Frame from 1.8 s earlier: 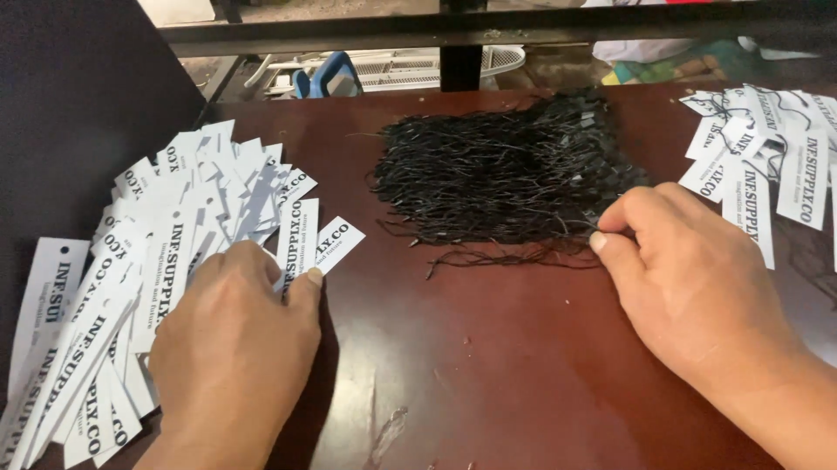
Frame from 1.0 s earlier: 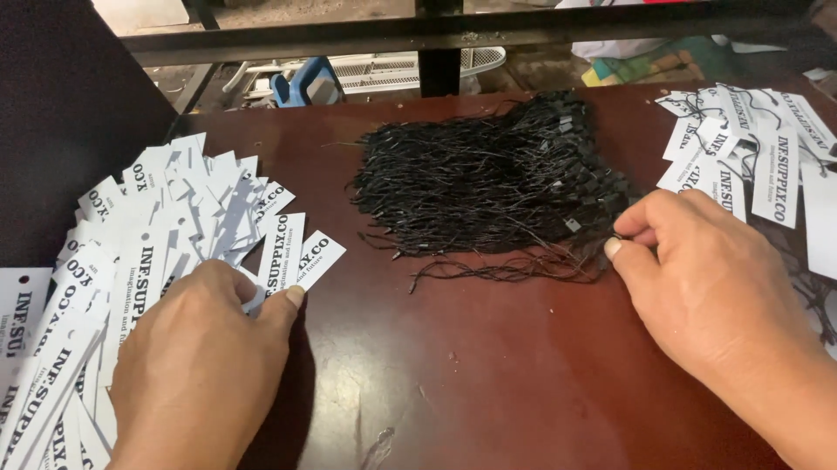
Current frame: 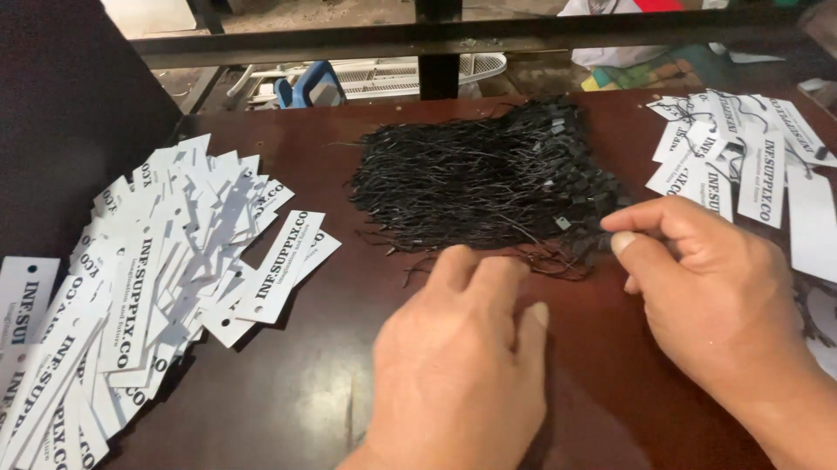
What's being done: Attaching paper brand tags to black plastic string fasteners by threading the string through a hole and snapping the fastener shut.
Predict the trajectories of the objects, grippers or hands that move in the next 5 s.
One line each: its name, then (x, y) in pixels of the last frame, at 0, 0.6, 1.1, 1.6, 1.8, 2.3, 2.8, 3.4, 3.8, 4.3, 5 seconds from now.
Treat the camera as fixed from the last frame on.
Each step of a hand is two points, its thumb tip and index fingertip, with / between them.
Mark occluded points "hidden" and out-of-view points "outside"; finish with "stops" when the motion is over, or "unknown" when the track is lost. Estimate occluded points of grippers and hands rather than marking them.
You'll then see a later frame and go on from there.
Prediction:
white paper brand tag: (281, 266) (281, 266) (281, 266) (281, 266) (281, 266) (281, 266) (281, 266) (289, 257) (263, 237) (346, 339) (388, 371)
black string fastener: hidden hidden (679, 231) (579, 261) (509, 296) (357, 326) (429, 274) (419, 291) (419, 292) (419, 288) (420, 282)
left hand: (537, 313)/(520, 290) (615, 236)/(619, 229) (516, 207)/(533, 212) (402, 241)/(411, 257) (395, 265)/(410, 264) (292, 314)/(307, 303) (238, 289)/(240, 295) (290, 290)/(237, 297) (217, 286)/(234, 271) (276, 293)/(272, 270) (365, 335)/(387, 292)
right hand: (637, 243)/(610, 236) (664, 228)/(657, 205) (752, 249)/(733, 241) (710, 266)/(681, 259) (697, 264)/(665, 237) (400, 315)/(381, 282) (440, 280)/(436, 292) (430, 294)/(428, 309) (431, 295)/(429, 308) (395, 335)/(402, 345) (416, 300)/(418, 321)

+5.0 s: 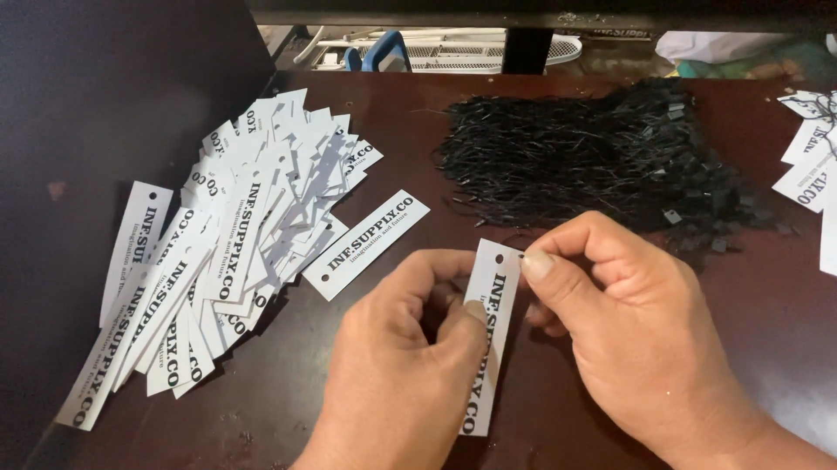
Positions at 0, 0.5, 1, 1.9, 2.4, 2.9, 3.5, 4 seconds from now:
white paper brand tag: (490, 337) (492, 313) (502, 311) (548, 371) (561, 363) (499, 327) (498, 353) (514, 350)
left hand: (470, 298)/(493, 259) (480, 326)/(509, 266) (488, 337)/(523, 265) (507, 256)/(492, 271) (503, 270)/(496, 281) (474, 223)/(490, 241) (554, 256)/(560, 260) (516, 226)/(545, 286)
right hand: (515, 272)/(513, 293) (522, 273)/(521, 290) (518, 266)/(536, 285) (524, 272)/(510, 276) (558, 233)/(504, 241) (564, 247)/(559, 271) (545, 260)/(554, 278) (550, 250)/(582, 267)

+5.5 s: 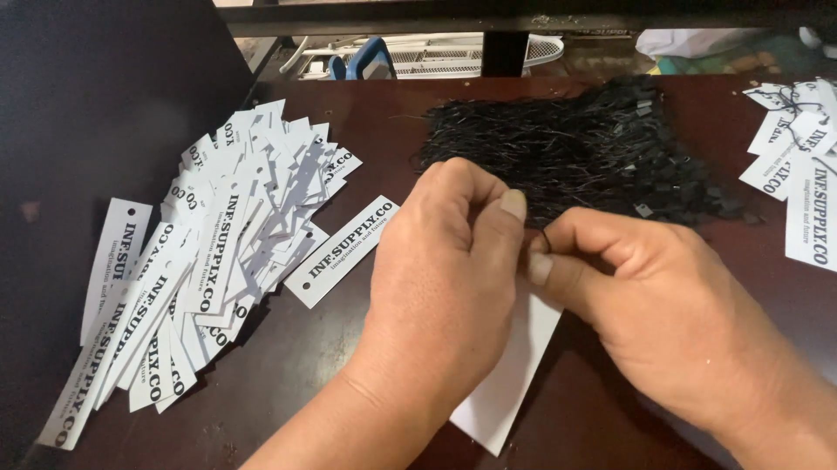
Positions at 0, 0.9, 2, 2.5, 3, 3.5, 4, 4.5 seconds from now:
white paper brand tag: (513, 366) (831, 358) outside outside outside outside stops
black string fastener: (534, 235) (822, 245) outside outside outside hidden hidden hidden
left hand: (508, 200)/(500, 230) outside/(790, 411) outside outside outside (493, 242)/(484, 209) (380, 226)/(374, 209) (659, 280)/(658, 199)
right hand: (526, 260)/(536, 302) outside outside outside outside (709, 238)/(697, 214) (690, 237)/(680, 246) (706, 232)/(703, 219)

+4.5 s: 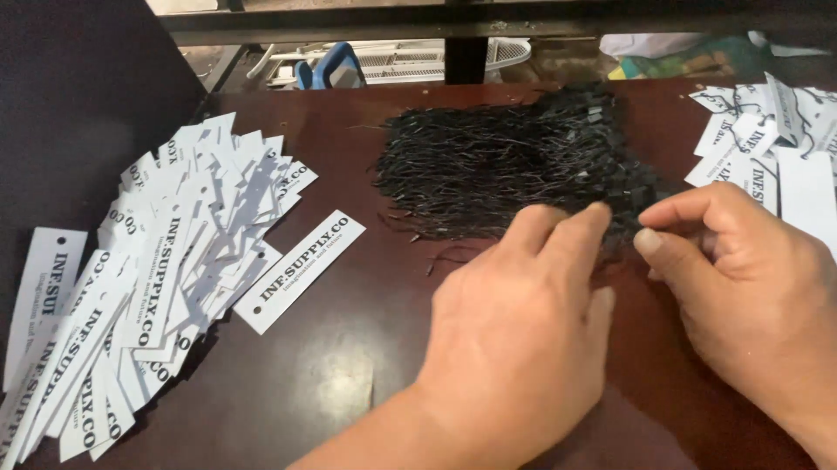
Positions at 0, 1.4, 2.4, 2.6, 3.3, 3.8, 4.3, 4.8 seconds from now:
white paper brand tag: (299, 272) (299, 272) (299, 272) (299, 272) (299, 272) (299, 272) (299, 272) (298, 241)
black string fastener: hidden (726, 202) (685, 189) (678, 193) (459, 274) (355, 275) (549, 319) (561, 317)
left hand: (602, 292)/(598, 211) (466, 258)/(504, 236) (502, 136)/(514, 150) (513, 135)/(513, 157) (425, 285)/(453, 257) (295, 249)/(306, 233) (310, 269)/(264, 271) (261, 273)/(279, 248)
right hand: (651, 238)/(648, 224) (813, 201)/(805, 175) (811, 231)/(799, 207) (802, 229)/(784, 210) (494, 292)/(457, 235) (360, 284)/(361, 300) (373, 296)/(380, 308) (374, 293)/(381, 305)

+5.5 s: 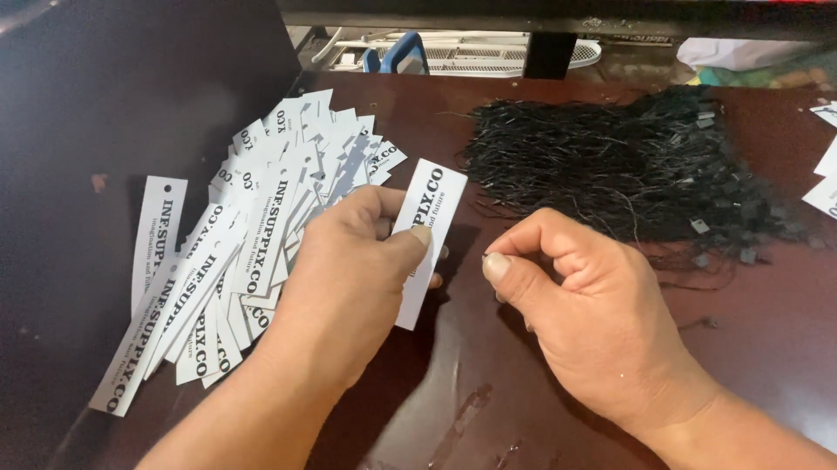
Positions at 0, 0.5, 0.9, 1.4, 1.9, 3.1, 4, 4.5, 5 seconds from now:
white paper brand tag: (426, 243) (414, 219) (443, 245) (449, 312) (466, 312) (476, 350) (518, 353) (541, 286) (560, 296)
black string fastener: (691, 325) (690, 323) (690, 323) (691, 325) (691, 328) hidden (508, 250) (584, 206) (615, 237)
left hand: (423, 234)/(435, 227) (412, 209)/(402, 195) (359, 163)/(402, 220) (446, 297)/(461, 294) (468, 311)/(500, 262) (482, 259)/(480, 288) (507, 272)/(496, 270) (527, 303)/(542, 282) (528, 318)/(561, 286)
right hand: (493, 263)/(492, 277) (503, 250)/(499, 260) (507, 250)/(511, 274) (511, 246)/(506, 258) (512, 251)/(510, 265) (494, 264)/(498, 283) (514, 258)/(504, 256) (572, 205)/(557, 202) (659, 186)/(638, 201)

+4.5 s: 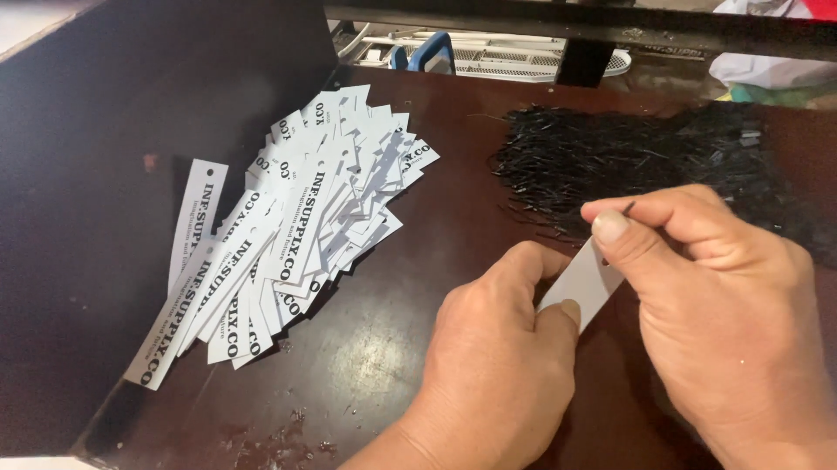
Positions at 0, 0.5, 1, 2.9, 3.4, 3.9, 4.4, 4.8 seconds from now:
white paper brand tag: (579, 294) (592, 307) (607, 298) outside outside outside outside outside
black string fastener: (620, 217) (652, 249) (682, 200) hidden hidden hidden outside outside
left hand: (560, 310)/(574, 290) (558, 325)/(595, 295) (574, 314)/(607, 240) outside outside outside outside outside
right hand: (611, 215)/(595, 212) (703, 202)/(679, 216) (776, 173)/(752, 187) unknown

